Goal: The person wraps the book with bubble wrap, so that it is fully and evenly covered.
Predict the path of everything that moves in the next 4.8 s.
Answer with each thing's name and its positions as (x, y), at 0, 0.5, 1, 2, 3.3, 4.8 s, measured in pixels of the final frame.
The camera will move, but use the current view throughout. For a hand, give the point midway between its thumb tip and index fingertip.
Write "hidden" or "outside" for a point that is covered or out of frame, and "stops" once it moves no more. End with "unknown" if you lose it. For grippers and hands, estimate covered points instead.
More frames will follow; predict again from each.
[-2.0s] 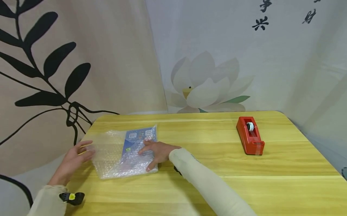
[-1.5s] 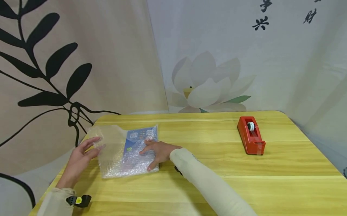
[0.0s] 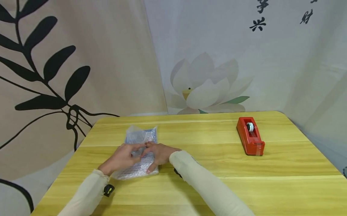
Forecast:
left hand: (140, 150) (140, 150) (133, 151) (135, 154) (130, 150) (135, 154)

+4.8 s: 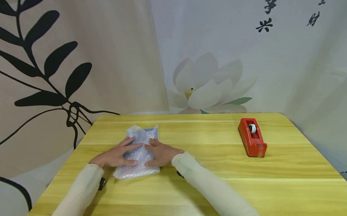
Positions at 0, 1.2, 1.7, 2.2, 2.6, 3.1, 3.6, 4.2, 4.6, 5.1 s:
right hand: (141, 153) (176, 150) (190, 150) (199, 147) (205, 146) (215, 147) (229, 146) (246, 142) (260, 140) (265, 148)

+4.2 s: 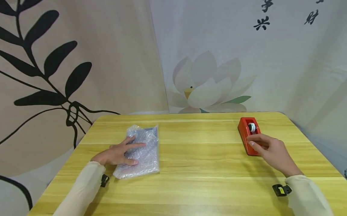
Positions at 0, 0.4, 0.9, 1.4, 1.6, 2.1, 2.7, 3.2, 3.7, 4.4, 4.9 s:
strip of clear tape: (260, 149) (260, 149) (260, 149) (260, 147) (259, 145) (259, 145) (259, 147) (259, 148) (258, 152) (245, 150) (221, 143)
right hand: (245, 140) (259, 139) (264, 147) (259, 148) (259, 147) (255, 146) (256, 147) (256, 149) (255, 154) (241, 148) (217, 143)

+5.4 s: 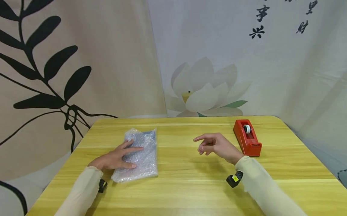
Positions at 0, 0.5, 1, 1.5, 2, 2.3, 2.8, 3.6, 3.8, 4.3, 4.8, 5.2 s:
strip of clear tape: (196, 145) (173, 145) (159, 147) (147, 149) (144, 152) (143, 153) (143, 152) (143, 155) (143, 155) (143, 155) (143, 155) hidden
right hand: (193, 144) (170, 145) (157, 147) (146, 150) (144, 153) (144, 154) (142, 153) (140, 155) (139, 157) (140, 158) (139, 155) (143, 149)

